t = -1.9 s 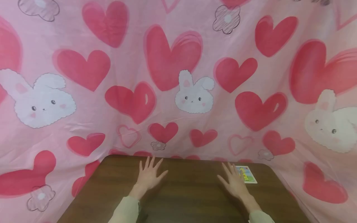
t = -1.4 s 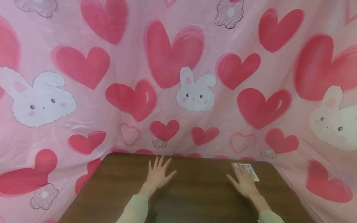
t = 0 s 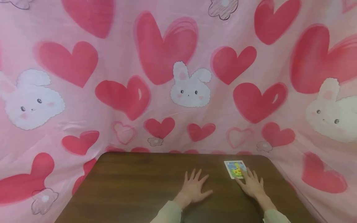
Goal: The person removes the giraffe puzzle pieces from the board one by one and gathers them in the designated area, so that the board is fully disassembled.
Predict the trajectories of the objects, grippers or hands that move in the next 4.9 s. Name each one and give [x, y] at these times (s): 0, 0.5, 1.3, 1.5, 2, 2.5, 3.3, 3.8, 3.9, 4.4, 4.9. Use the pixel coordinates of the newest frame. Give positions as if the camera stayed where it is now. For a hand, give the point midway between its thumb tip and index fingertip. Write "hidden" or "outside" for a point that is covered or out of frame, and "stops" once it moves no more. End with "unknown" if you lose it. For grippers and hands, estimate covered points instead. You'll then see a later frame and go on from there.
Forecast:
giraffe puzzle board: [237, 170] [235, 172] [227, 177] [223, 180] [222, 181] [212, 185] [204, 185] [197, 184] [196, 184] [194, 184] [191, 184]
left hand: [211, 185] [225, 188] [225, 196] [220, 199] [218, 197] [207, 202] [199, 196] [192, 194] [191, 193] [188, 188] [184, 188]
right hand: [240, 175] [242, 174] [233, 181] [230, 184] [227, 184] [219, 186] [212, 188] [205, 187] [204, 187] [202, 187] [198, 186]

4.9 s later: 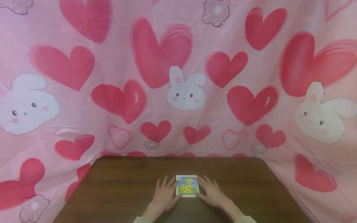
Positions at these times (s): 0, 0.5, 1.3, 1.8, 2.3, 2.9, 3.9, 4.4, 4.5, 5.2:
giraffe puzzle board: [187, 186] [181, 185] [167, 183] [157, 182] stops
left hand: [181, 191] [174, 190] [161, 188] [151, 187] [148, 187] stops

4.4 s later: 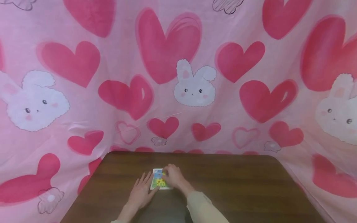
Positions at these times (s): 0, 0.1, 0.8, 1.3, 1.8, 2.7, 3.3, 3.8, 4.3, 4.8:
right hand: [161, 176] [160, 176] [158, 176] [159, 176] [158, 175] [159, 174] [157, 174] [157, 174] [157, 173] [162, 169]

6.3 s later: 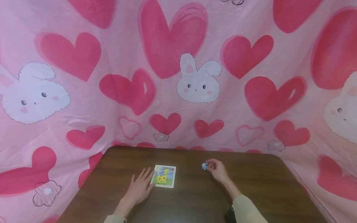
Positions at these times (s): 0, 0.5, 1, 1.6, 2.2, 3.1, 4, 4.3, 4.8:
right hand: [207, 167] [205, 168] [204, 167] [177, 172] [166, 172] [163, 173] stops

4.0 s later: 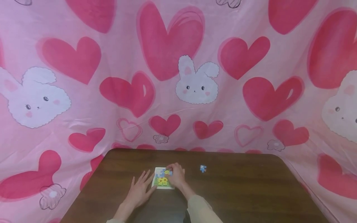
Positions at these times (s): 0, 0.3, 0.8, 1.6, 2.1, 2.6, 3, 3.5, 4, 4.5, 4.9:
blue and yellow giraffe-head puzzle piece: [167, 172] [167, 172] [166, 171] [166, 172] [167, 173] [167, 170] [167, 171] [167, 170] [181, 167] [200, 166] [212, 166]
right hand: [164, 174] [165, 174] [163, 175] [163, 175] [165, 175] [166, 173] [167, 173] [167, 173] [181, 170] [200, 167] [214, 169]

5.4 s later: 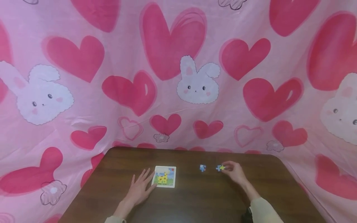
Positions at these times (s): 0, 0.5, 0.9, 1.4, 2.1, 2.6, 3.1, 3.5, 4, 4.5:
right hand: [223, 170] [225, 171] [225, 170] [199, 170] [172, 175] stops

